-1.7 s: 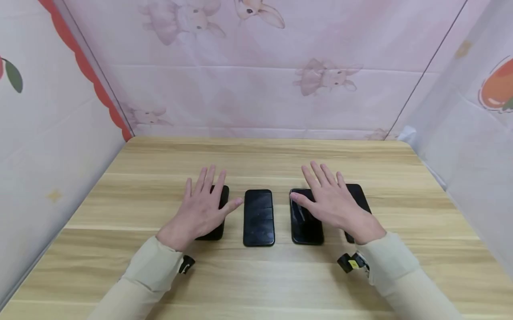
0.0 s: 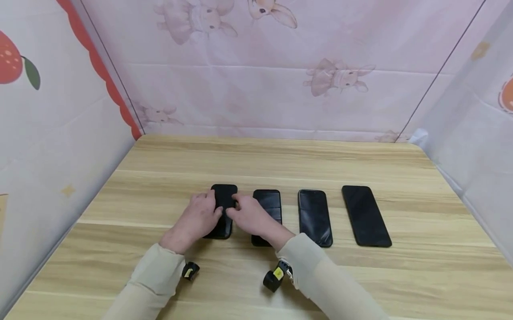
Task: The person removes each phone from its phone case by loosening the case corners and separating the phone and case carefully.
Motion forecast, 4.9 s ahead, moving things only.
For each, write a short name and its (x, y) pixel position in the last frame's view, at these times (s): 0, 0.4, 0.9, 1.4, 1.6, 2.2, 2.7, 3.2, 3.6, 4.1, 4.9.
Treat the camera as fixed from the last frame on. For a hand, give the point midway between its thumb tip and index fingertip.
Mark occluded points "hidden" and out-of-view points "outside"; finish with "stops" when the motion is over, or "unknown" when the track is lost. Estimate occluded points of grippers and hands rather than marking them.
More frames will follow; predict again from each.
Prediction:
black smartphone with pink edge: (222, 210) (222, 211) (222, 209) (233, 203) (245, 200) (273, 193) (281, 207) (282, 207) (281, 206) (267, 187) (265, 178)
black phone case: (222, 212) (222, 213) (222, 211) (233, 204) (245, 201) (273, 195) (281, 209) (282, 209) (281, 208) (267, 189) (266, 180)
left hand: (213, 200) (214, 198) (214, 193) (222, 185) (233, 184) (266, 182) (276, 195) (277, 192) (277, 190) (259, 175) (256, 171)
right hand: (227, 201) (229, 203) (228, 201) (239, 192) (251, 188) (281, 179) (296, 180) (301, 180) (300, 176) (274, 189) (273, 192)

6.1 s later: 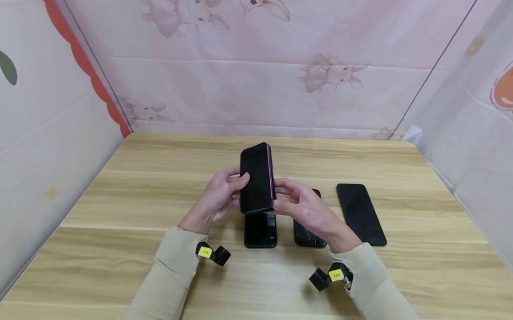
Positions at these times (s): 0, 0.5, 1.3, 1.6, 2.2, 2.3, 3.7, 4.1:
black smartphone with pink edge: (256, 178) (257, 177) (259, 179) (260, 179) (266, 173) (268, 172) (272, 166) (271, 166)
black phone case: (259, 180) (258, 179) (241, 169) (241, 175) (237, 185) (235, 188) (214, 212) (215, 212)
left hand: (248, 172) (249, 173) (248, 174) (246, 176) (227, 180) (221, 182) (199, 205) unknown
right hand: (266, 193) (273, 190) (268, 189) (271, 187) (275, 180) (277, 178) (279, 170) unknown

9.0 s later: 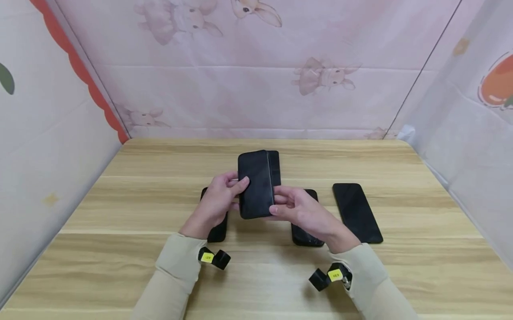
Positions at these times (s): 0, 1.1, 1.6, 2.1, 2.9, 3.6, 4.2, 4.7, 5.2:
black smartphone: (256, 185) (257, 185) (255, 184) (257, 185) (269, 184) (291, 172) (299, 167) stops
black phone case: (256, 187) (268, 186) (267, 183) (268, 186) (251, 186) (253, 196) (249, 212) stops
left hand: (247, 176) (249, 179) (248, 181) (248, 180) (250, 182) (239, 188) (238, 202) (235, 209) (248, 194)
right hand: (261, 200) (266, 196) (267, 197) (266, 197) (277, 190) (298, 178) (305, 170) (303, 172) (308, 173)

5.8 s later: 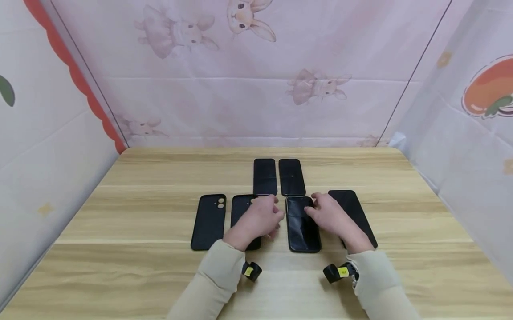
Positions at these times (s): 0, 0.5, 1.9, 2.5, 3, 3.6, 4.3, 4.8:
black smartphone with silver edge: (302, 224) (299, 225) (291, 218) (286, 214) (278, 214) (290, 217) (283, 219) (280, 218)
black phone case: (302, 226) (299, 226) (291, 220) (286, 215) (278, 216) (290, 218) (283, 221) (283, 220)
left hand: (276, 205) (282, 211) (286, 204) (286, 201) (282, 199) (282, 204) (280, 204) (276, 197)
right hand: (305, 200) (304, 208) (301, 188) (305, 185) (298, 186) (298, 195) (298, 194) (301, 186)

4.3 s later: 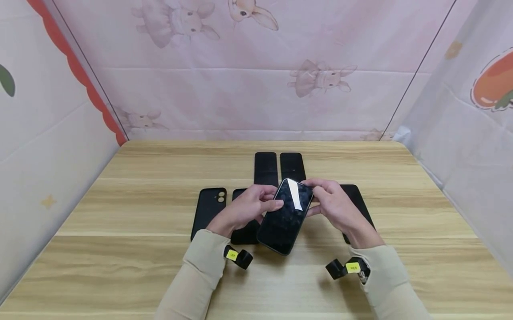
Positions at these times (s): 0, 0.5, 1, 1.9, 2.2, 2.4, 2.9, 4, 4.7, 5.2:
black smartphone with silver edge: (285, 216) (281, 207) (273, 189) (271, 182) (272, 182) (271, 182) (267, 177) (270, 180) (274, 184) (283, 182)
black phone case: (285, 218) (285, 209) (273, 191) (271, 184) (272, 184) (271, 184) (268, 180) (272, 183) (258, 179) (265, 186)
left hand: (282, 199) (277, 191) (265, 176) (264, 174) (262, 173) (261, 174) (258, 171) (262, 180) stops
right hand: (300, 188) (303, 181) (284, 197) (279, 197) (278, 198) (279, 198) (271, 192) (281, 185) (281, 192) (292, 187)

